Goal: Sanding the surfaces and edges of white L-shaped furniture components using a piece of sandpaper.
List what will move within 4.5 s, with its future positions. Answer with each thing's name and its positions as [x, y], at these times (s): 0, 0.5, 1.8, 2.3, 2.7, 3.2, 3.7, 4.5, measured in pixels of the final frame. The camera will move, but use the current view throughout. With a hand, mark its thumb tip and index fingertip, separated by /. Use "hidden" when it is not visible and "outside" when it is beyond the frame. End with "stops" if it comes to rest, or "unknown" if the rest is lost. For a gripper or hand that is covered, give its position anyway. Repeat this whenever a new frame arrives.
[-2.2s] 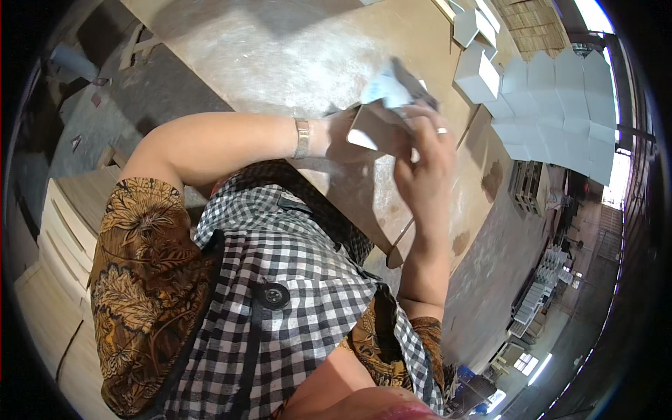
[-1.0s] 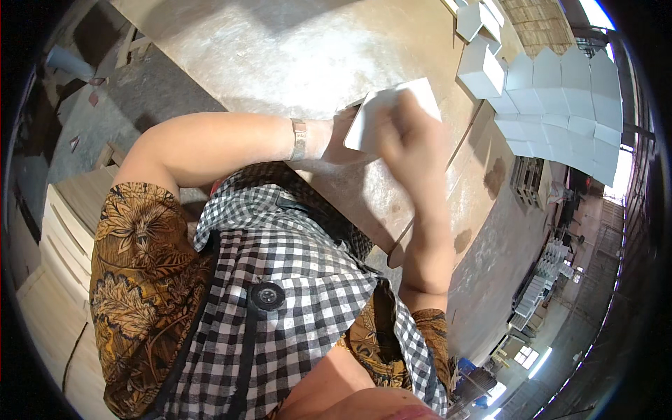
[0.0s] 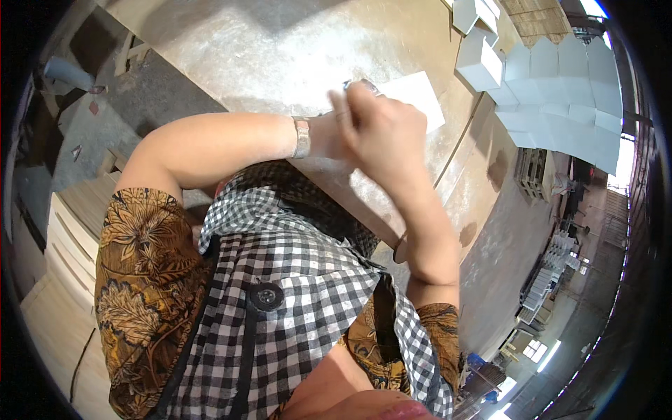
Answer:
folded grey sandpaper: [360, 89] [365, 91] [364, 125] [363, 128] [317, 137] [319, 146] [460, 170] [392, 146]
white pointed wooden box component: [407, 105] [407, 103] [400, 108] [398, 110] [380, 98] [400, 105] [415, 118] [395, 118]
left hand: [389, 147]/[393, 141] [386, 148]/[392, 133] [367, 157]/[380, 146] [360, 157]/[374, 150] [346, 151]/[372, 135] [397, 141]/[403, 127] [378, 130]/[382, 118] [377, 150]/[391, 141]
right hand: [332, 99]/[357, 115] [358, 102]/[359, 103] [385, 152]/[388, 144] [380, 162]/[370, 138] [340, 176]/[339, 148] [352, 165]/[342, 135] [457, 185]/[459, 177] [396, 180]/[405, 173]

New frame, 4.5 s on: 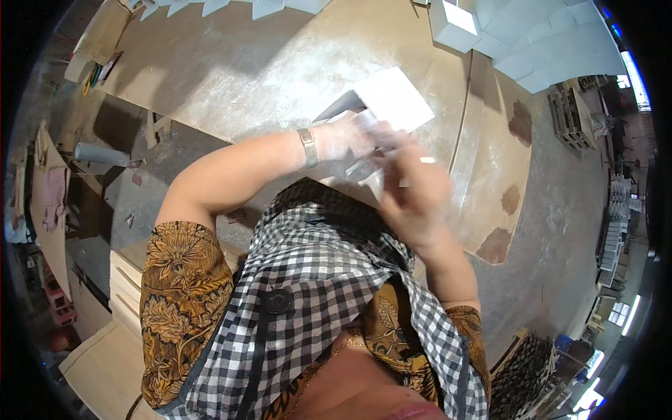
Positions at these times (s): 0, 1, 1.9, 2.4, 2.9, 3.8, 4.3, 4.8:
folded grey sandpaper: [368, 128] [366, 143] [404, 62] [401, 62] [394, 62] [390, 90] [351, 136] [469, 124]
white pointed wooden box component: [386, 107] [383, 104] [377, 97] [381, 99] [382, 98] [396, 87] stops
left hand: [379, 142]/[392, 130] [369, 154]/[371, 151] [385, 120]/[402, 108] [385, 122]/[402, 114] [397, 118]/[409, 109] [396, 116]/[407, 107] [402, 121]/[408, 111] [400, 107]/[411, 99]
right hand: [386, 159]/[388, 148] [385, 166]/[382, 145] [406, 76]/[410, 63] [410, 80]/[411, 71] [407, 73]/[409, 73] [397, 108]/[396, 98] [372, 161]/[361, 143] [468, 139]/[471, 155]

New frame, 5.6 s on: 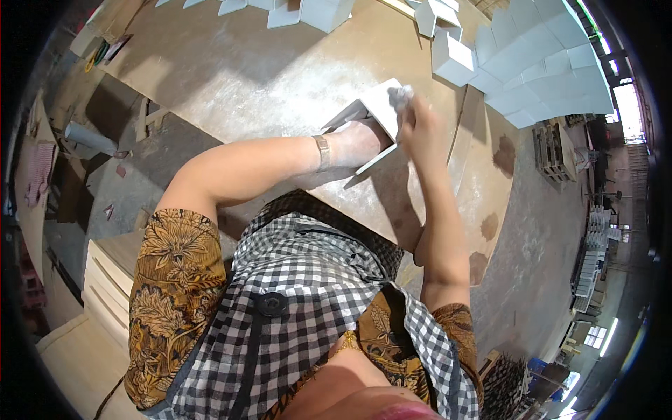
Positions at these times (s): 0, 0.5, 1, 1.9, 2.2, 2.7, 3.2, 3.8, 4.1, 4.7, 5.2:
folded grey sandpaper: [400, 98] [395, 81] [437, 116] [371, 123] [356, 126] [350, 141] [459, 195] [396, 185] [430, 180] [347, 183] [340, 179]
white pointed wooden box component: [378, 119] [377, 121] [382, 107] [406, 120] [407, 124] [405, 124] [383, 139] [368, 135] [379, 123] [338, 127] [341, 119]
left hand: [383, 148]/[388, 143] [392, 146]/[398, 147] [380, 134]/[381, 129] [405, 145]/[414, 142] [409, 152]/[417, 147] [394, 159]/[405, 151] [379, 160]/[399, 152] [352, 177]/[354, 159] [352, 127]/[355, 126] [298, 130]/[300, 122] [330, 171]/[297, 110]
right hand: [402, 110]/[405, 109] [394, 95]/[389, 87] [433, 127]/[438, 135] [389, 140]/[384, 127] [380, 146]/[369, 118] [372, 164]/[364, 140] [458, 205]/[453, 214] [400, 196]/[405, 178] [420, 195]/[428, 178] [348, 192]/[351, 172] [337, 184]/[342, 185]

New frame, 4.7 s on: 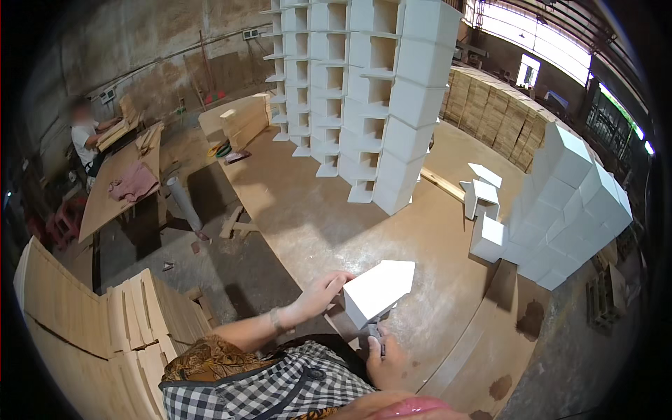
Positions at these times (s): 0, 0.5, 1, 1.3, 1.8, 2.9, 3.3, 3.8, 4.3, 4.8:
white pointed wooden box component: [378, 292] [380, 286] [379, 285] [389, 170] outside [431, 1] [430, 2] hidden hidden hidden
left hand: [347, 286]/[352, 282] [363, 324]/[350, 271] [360, 315]/[346, 268] [367, 227]/[346, 155] outside outside outside [446, 7]/outside [563, 156]/[585, 135] [539, 152]/[557, 129]

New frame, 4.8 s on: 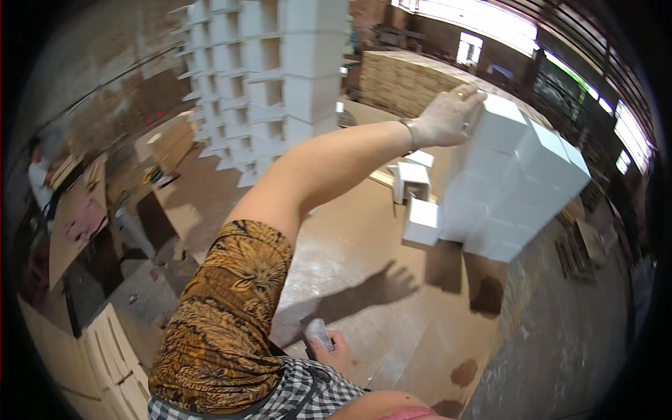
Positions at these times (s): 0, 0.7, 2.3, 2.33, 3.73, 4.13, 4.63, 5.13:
left hand: [463, 123]/[482, 94] outside outside outside [346, 35]/[342, 34] [342, 26]/[335, 27] [341, 32]/[333, 31] [354, 119]/[362, 111]

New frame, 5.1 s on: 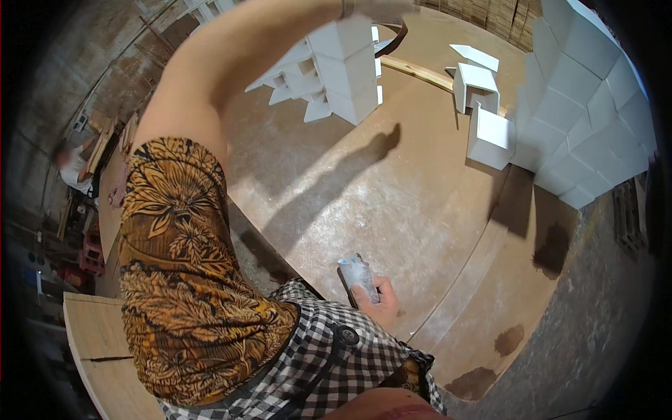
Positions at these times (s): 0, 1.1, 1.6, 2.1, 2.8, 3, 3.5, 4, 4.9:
folded grey sandpaper: [358, 278] [366, 272] [376, 282] [369, 272] [419, 270] [385, 222] [370, 192] [365, 185] [352, 234]
white pointed wooden box component: [586, 37] [586, 37] [559, 15] [387, 119] [364, 220] [363, 223] [365, 226] [372, 223] [380, 216]
left hand: [390, 12]/[399, 2] [533, 8]/outside outside [406, 127]/[401, 101] [359, 266]/[352, 247] [355, 274]/[359, 254] [356, 274]/[361, 257] [356, 276]/[360, 256] [359, 277]/[368, 261]
right hand: [354, 287]/[364, 287] [355, 274]/[361, 270] [361, 277]/[370, 275] [364, 279]/[375, 282] [410, 284]/[421, 273] [388, 245]/[384, 224] [383, 218]/[368, 202] [376, 206]/[367, 193] [367, 258]/[352, 245]

